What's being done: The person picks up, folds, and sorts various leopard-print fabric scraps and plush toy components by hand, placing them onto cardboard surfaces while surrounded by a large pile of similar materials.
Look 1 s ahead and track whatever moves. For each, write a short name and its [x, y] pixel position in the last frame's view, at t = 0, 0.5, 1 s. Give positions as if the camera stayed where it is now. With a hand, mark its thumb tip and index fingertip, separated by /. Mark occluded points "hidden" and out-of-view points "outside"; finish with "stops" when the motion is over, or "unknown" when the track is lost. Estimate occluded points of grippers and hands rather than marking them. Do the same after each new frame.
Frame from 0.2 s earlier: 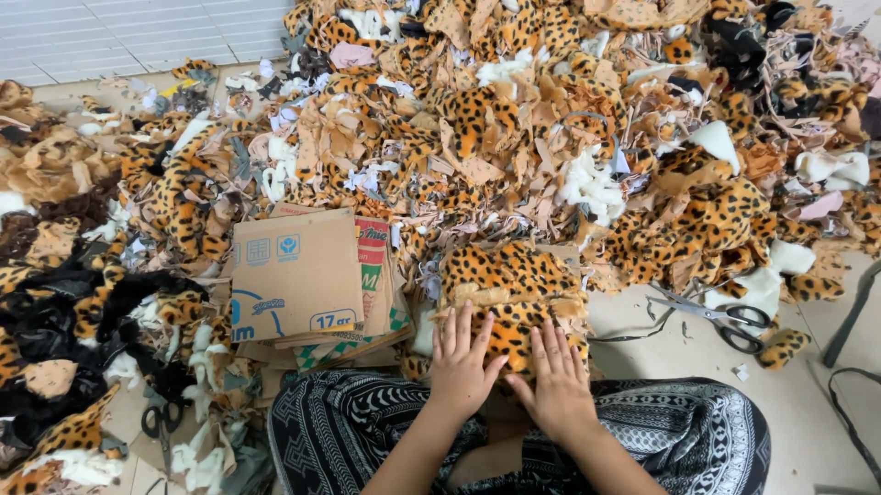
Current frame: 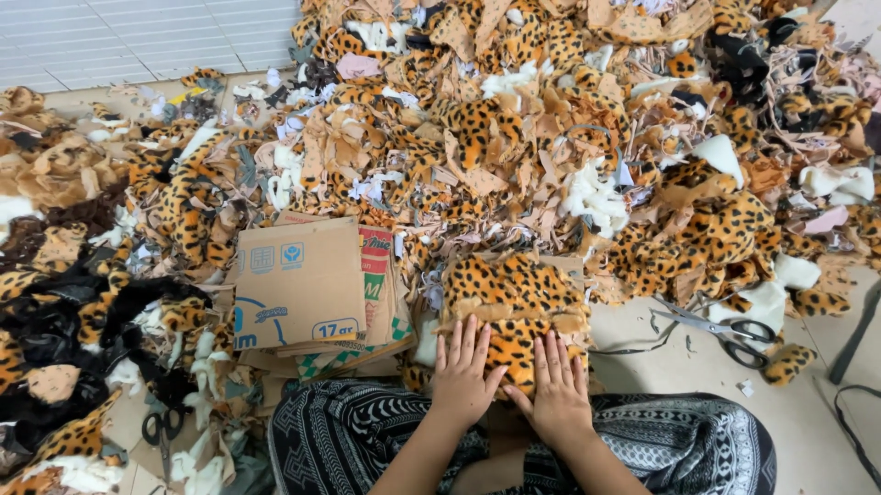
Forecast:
left hand: [504, 367]/[488, 324] [504, 335]/[486, 298] [492, 261]/[482, 245]
right hand: [506, 389]/[538, 339] [505, 349]/[525, 313] [450, 174]/[439, 167]

